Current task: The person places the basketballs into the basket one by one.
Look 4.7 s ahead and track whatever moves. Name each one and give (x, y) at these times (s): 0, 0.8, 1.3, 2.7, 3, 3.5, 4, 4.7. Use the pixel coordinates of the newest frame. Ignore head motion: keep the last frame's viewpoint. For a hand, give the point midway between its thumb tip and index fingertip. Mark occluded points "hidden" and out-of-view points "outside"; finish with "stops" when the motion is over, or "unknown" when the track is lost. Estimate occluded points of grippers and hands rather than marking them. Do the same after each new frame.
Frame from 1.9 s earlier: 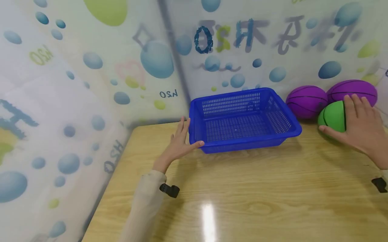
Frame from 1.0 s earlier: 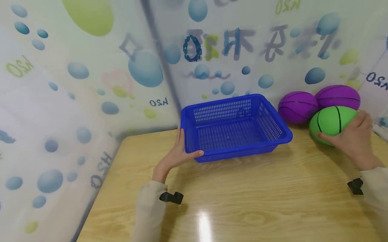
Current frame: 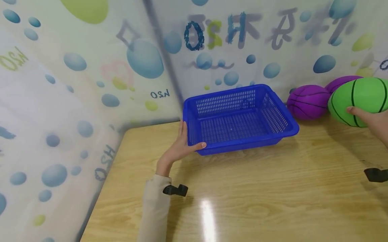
green basketball: (360, 101) (324, 93) (278, 103) (257, 121) (258, 121) stops
purple basketball: (309, 102) (309, 102) (309, 102) (309, 102) (309, 102) (309, 102) (309, 102) (314, 109)
right hand: (374, 96) (330, 87) (282, 98) (256, 116) (262, 108) (305, 91) (321, 94) (312, 105)

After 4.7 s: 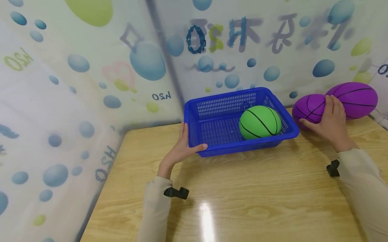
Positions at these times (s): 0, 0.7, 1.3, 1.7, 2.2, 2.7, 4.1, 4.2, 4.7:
purple basketball: (312, 112) (313, 112) (314, 98) (286, 84) (236, 96) (214, 114) (222, 130) stops
right hand: (311, 108) (313, 109) (316, 94) (290, 82) (238, 94) (214, 113) (266, 94) (284, 88) (354, 90)

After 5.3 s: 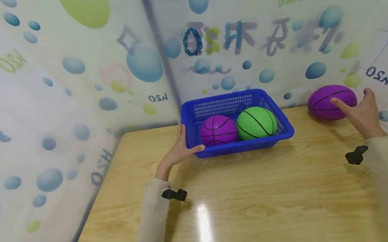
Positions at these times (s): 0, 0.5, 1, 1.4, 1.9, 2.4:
purple basketball: (332, 102) (325, 104) (327, 105) (332, 105) (332, 96) (306, 76)
right hand: (349, 95) (335, 96) (329, 100) (335, 102) (338, 92) (309, 73)

